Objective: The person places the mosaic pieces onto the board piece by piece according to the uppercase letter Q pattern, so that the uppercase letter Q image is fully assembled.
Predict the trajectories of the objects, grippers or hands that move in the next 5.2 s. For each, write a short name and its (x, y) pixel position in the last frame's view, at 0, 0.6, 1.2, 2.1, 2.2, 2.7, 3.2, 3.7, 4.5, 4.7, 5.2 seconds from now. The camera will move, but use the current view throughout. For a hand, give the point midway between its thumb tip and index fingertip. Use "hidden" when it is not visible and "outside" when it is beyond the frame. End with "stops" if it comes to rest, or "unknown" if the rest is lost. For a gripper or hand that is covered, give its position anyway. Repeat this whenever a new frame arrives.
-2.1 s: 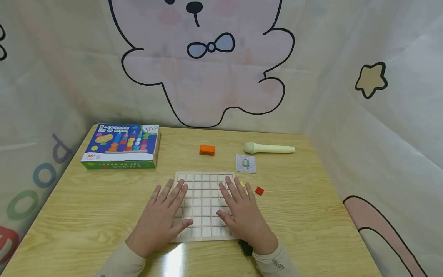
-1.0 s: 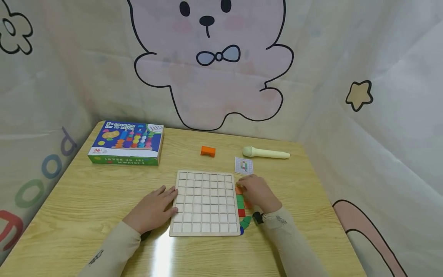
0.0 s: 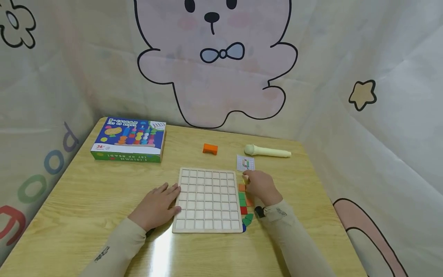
yellow triangle tile: (246, 178) (247, 183) (235, 178) (204, 180) (200, 181) stops
red square tile: (257, 189) (257, 189) (257, 189) (257, 189) (257, 189) (257, 189) (257, 189) (226, 179) (206, 179) stops
right hand: (248, 182) (251, 183) (237, 182) (203, 183) (206, 181) (256, 185) (260, 192) (230, 182) (212, 181) (222, 173) (249, 185)

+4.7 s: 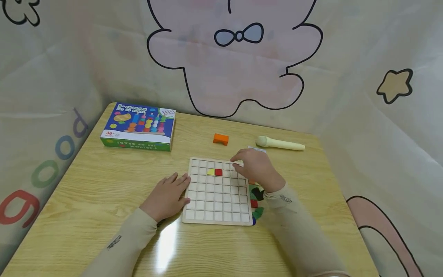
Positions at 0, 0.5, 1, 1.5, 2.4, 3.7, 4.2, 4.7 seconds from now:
yellow triangle tile: (259, 183) (259, 183) (260, 181) (230, 173) (225, 174) stops
orange square tile: (261, 196) (261, 196) (261, 196) hidden hidden (260, 194) (259, 191) (233, 183)
right hand: (236, 166) (263, 179) (261, 182) (234, 176) (230, 180) (262, 197) (263, 193) (234, 186)

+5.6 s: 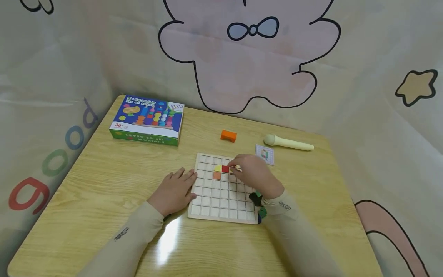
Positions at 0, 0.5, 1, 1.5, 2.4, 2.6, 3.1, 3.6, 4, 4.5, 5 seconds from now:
orange square tile: (258, 179) (259, 179) (265, 183) (248, 182) (216, 183) stops
green square tile: (259, 187) (259, 187) (259, 187) (259, 187) (259, 187) (259, 187) (259, 188) (260, 188) (266, 190) (252, 182) (234, 179)
right hand: (233, 171) (262, 183) (269, 187) (253, 184) (222, 188) (220, 189) (256, 180) (265, 189) (269, 191) (256, 185) (238, 182)

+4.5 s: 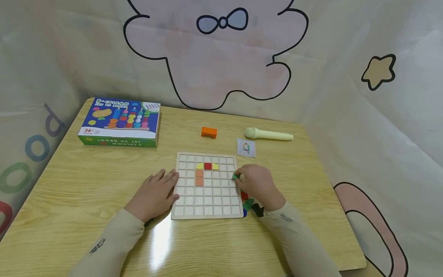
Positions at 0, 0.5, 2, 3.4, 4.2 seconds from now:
green square tile: (235, 177) (217, 176) stops
green square tile: hidden hidden (247, 185) (217, 182) (217, 182)
right hand: (239, 180) (221, 178) (252, 187) (247, 195) (247, 190)

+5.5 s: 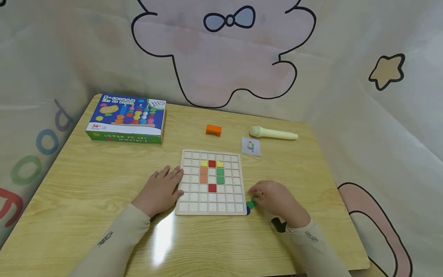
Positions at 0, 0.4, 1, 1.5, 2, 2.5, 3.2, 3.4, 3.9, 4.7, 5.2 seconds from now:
green quarter-circle tile: (253, 199) (254, 196) (253, 193) (225, 189) (221, 190) stops
green quarter-circle tile: (250, 205) (250, 205) (250, 205) (250, 205) (250, 205) (250, 205) (250, 205) (250, 205) (251, 200) (249, 193) (251, 190)
right hand: (255, 197) (257, 199) (255, 195) (228, 192) (223, 192) (224, 192) (232, 182) (246, 189) (254, 202) (254, 194) (252, 191)

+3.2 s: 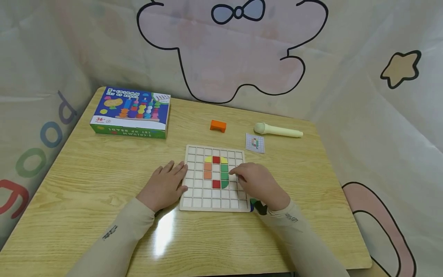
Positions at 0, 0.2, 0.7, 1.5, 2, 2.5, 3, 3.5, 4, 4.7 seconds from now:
green quarter-circle tile: (253, 202) (253, 202) (255, 198) (253, 190) (255, 187) (235, 183) (207, 183) stops
dark blue tile: (252, 208) (252, 208) (252, 208) (252, 208) (252, 208) (252, 208) (252, 208) (252, 208) (260, 200) (222, 193)
right hand: (236, 180) (250, 187) (258, 200) (258, 191) (256, 189) (238, 187) (213, 189) (239, 181) (258, 203) (227, 198)

